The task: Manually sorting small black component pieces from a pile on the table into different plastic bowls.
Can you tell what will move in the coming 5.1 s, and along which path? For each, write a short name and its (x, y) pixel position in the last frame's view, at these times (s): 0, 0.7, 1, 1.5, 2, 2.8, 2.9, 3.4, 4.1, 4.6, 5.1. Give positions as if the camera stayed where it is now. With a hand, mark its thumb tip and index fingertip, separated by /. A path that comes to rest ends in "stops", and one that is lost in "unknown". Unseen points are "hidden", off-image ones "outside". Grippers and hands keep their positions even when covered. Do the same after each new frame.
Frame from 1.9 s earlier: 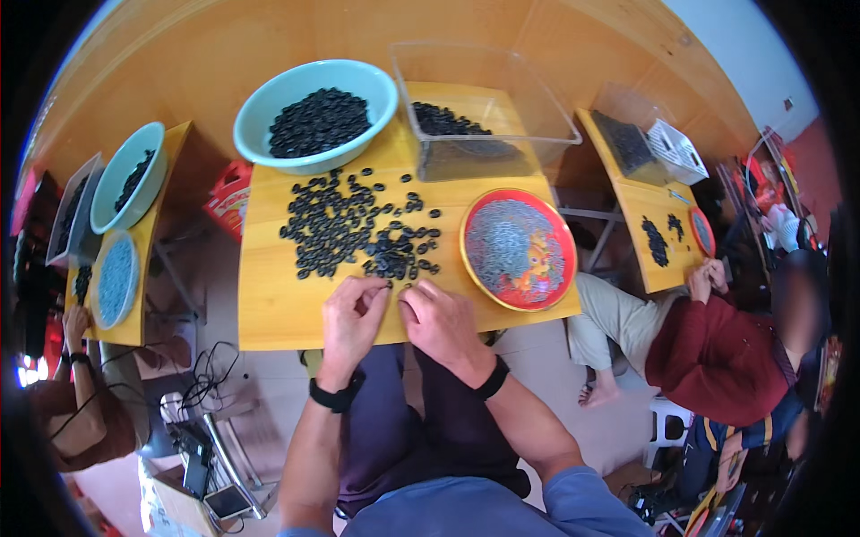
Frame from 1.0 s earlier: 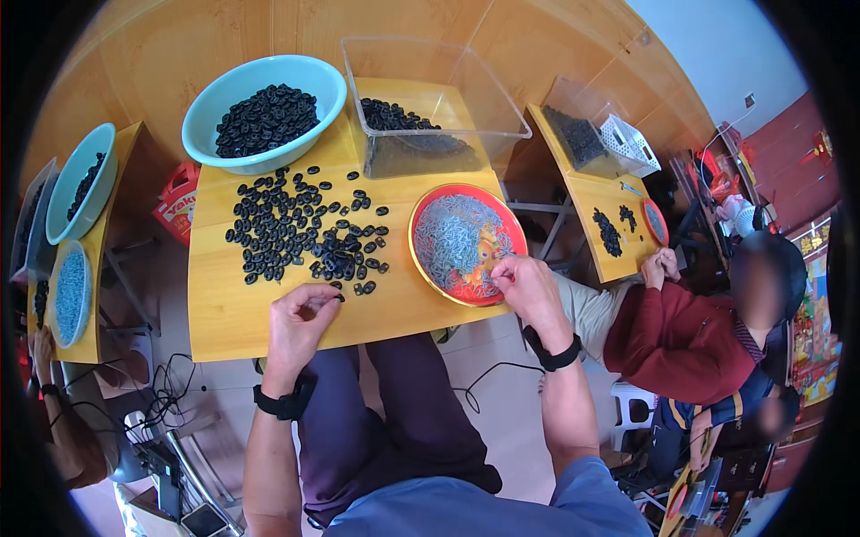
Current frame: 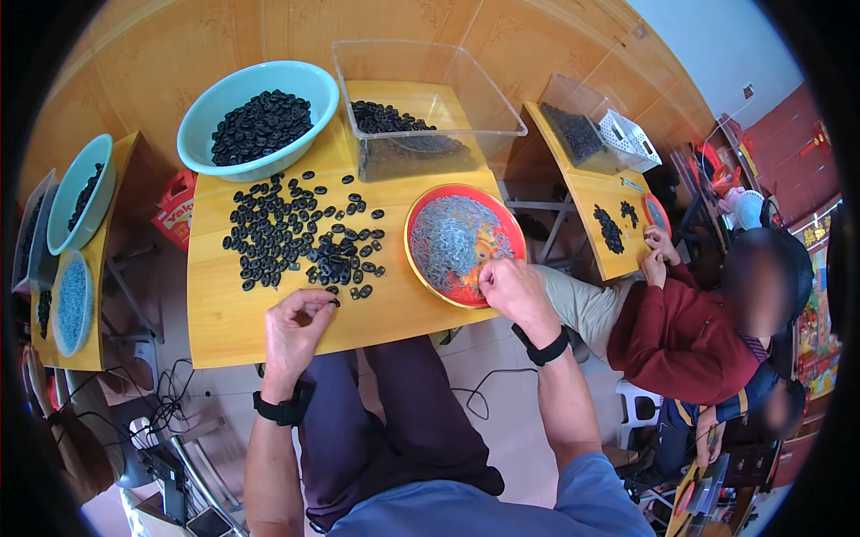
small metal spring: hidden hidden hidden (478, 283) (347, 298) (347, 301) (346, 301) (343, 298) (345, 302) (347, 299) hidden
right hand: (489, 282)/(487, 280) (490, 282)/(487, 280) (492, 281)/(491, 281) (478, 287)/(480, 284) (354, 300)/(357, 297) (355, 301)/(357, 298) (354, 301)/(357, 297) (350, 303)/(350, 296) (354, 300)/(357, 295) (355, 297)/(357, 294) (394, 293)/(392, 274)

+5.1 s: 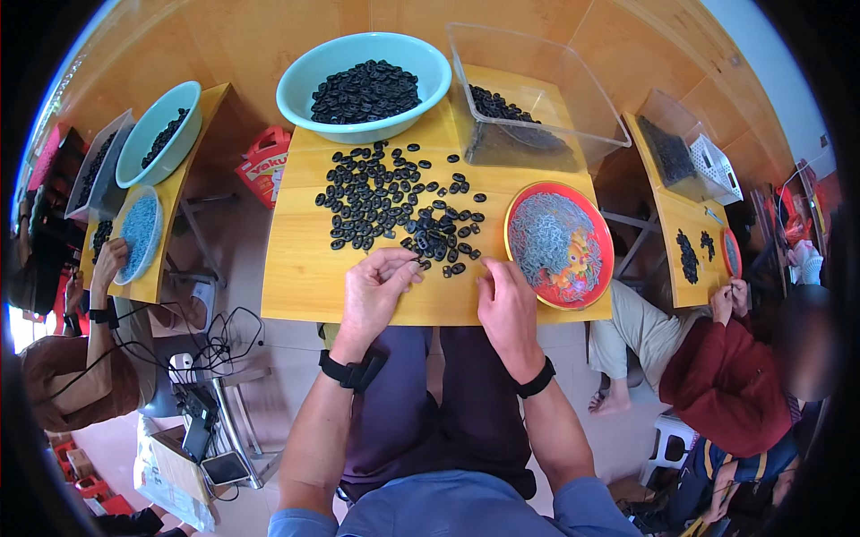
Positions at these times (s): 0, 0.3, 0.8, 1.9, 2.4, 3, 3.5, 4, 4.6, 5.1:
black oval plastic housing: (458, 268) (459, 271) hidden (446, 263) (442, 264) (435, 267) (433, 266) (433, 264) (433, 272) (429, 283)
left hand: (414, 265)/(415, 258) (418, 270)/(418, 259) (420, 272)/(422, 262) (421, 272)/(421, 258) (423, 272)/(422, 261) (422, 272)/(422, 260) (421, 271)/(422, 261) (421, 270)/(421, 261) (427, 283)/(427, 263) (427, 294)/(425, 270)
right hand: (483, 279)/(486, 261) (467, 276)/(465, 264) (470, 274)/(472, 267) (451, 270)/(446, 253) (451, 271)/(440, 257) (446, 268)/(436, 257) (441, 263)/(438, 259) (439, 262)/(436, 259) (440, 265)/(441, 262) (434, 275)/(438, 270)

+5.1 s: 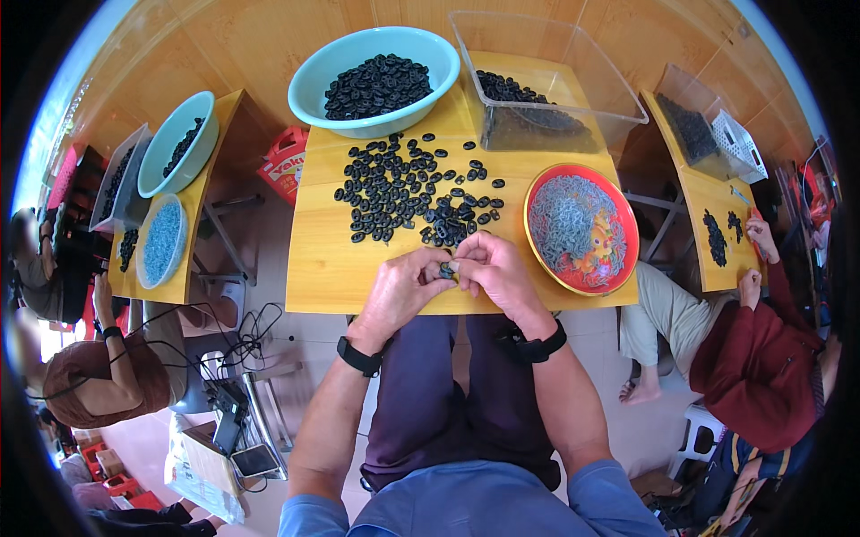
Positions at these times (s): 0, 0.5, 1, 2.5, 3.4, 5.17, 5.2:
left hand: (448, 282)/(445, 258) (449, 282)/(446, 262) (450, 284)/(445, 267) (421, 239)/(420, 229) (434, 270)/(434, 256) (431, 264)/(430, 255) (431, 264)/(430, 255)
right hand: (455, 263)/(458, 258) (453, 268)/(458, 264) (452, 270)/(458, 267) (466, 142)/(462, 129) (446, 267)/(451, 264) (605, 276)/(602, 272) (603, 278)/(600, 273)

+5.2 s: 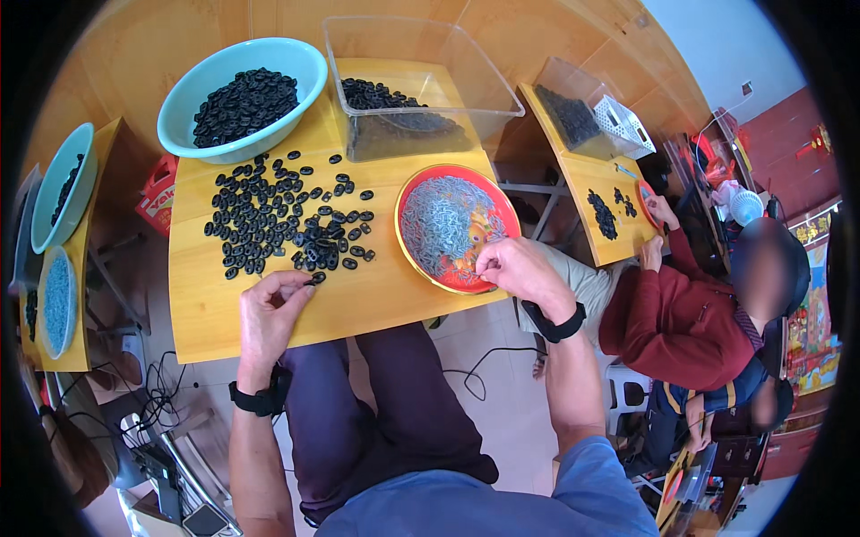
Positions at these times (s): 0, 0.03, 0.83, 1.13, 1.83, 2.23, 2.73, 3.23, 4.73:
small metal spring: hidden hidden (382, 296) (330, 286) (330, 290) (329, 290) (327, 287) hidden hidden
right hand: (490, 271)/(487, 267) (488, 272)/(485, 268) (388, 296)/(392, 293) (334, 285)/(334, 282) (336, 288)/(336, 285) (335, 289)/(334, 282) (331, 288)/(330, 283) (373, 261)/(372, 250) (334, 282)/(324, 269)

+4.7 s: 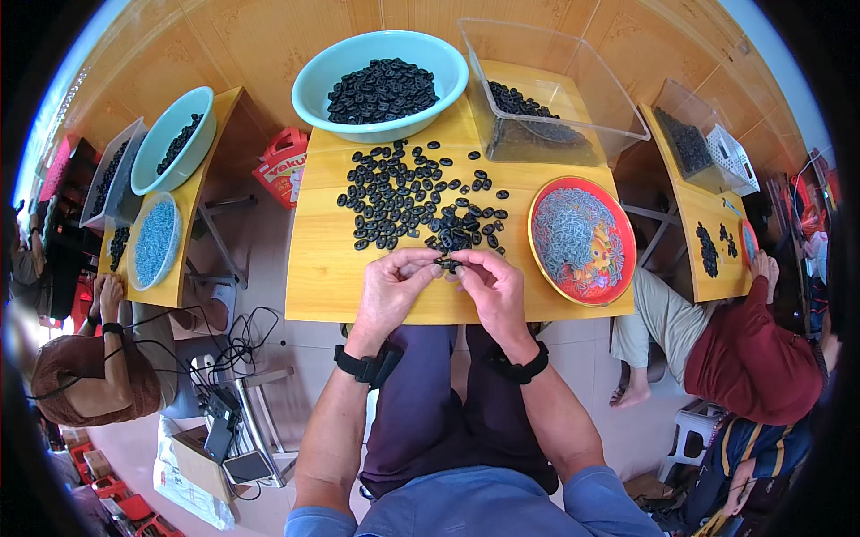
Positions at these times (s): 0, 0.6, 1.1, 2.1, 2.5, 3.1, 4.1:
small black plastic plunger: (441, 262) (445, 263) (445, 263) (448, 261) (447, 262) (450, 278) (443, 284)
black oval plastic housing: (453, 266) (455, 263) (452, 264) (453, 261) (452, 262) (452, 279) (445, 284)
left hand: (437, 268)/(438, 254) (440, 272)/(440, 259) (441, 270)/(439, 258) (443, 266)/(441, 260) (445, 269)/(441, 260) (453, 291)/(450, 268) (448, 291)/(445, 280)
right hand: (460, 270)/(454, 256) (463, 267)/(461, 256) (461, 266)/(454, 255) (461, 266)/(457, 258) (460, 265)/(454, 258) (459, 272)/(463, 265) (453, 279)/(458, 277)

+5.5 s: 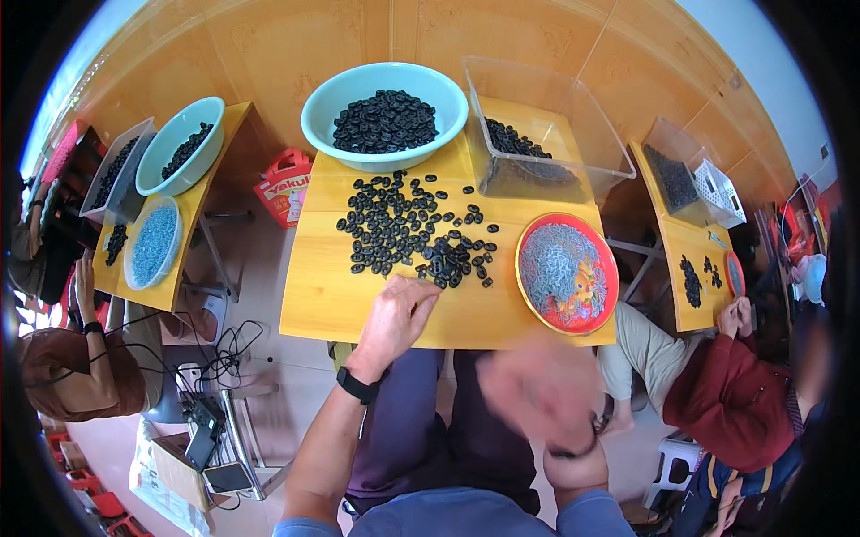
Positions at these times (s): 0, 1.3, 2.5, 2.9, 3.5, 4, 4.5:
small black plastic plunger: hidden (430, 298) (431, 289) (434, 292) (437, 295) (427, 280) (425, 275)
left hand: (436, 300)/(438, 292) (429, 305)/(427, 297) (429, 294)/(430, 282) (430, 295)/(432, 286) (431, 296)/(433, 287) (423, 287)/(425, 277) (421, 280)/(421, 268)
right hand: (504, 368)/(510, 368) (521, 302)/(521, 299) (458, 294)/(457, 290) (448, 292)/(452, 284) (446, 295)/(450, 290) (464, 291)/(463, 283) (448, 295)/(451, 284)

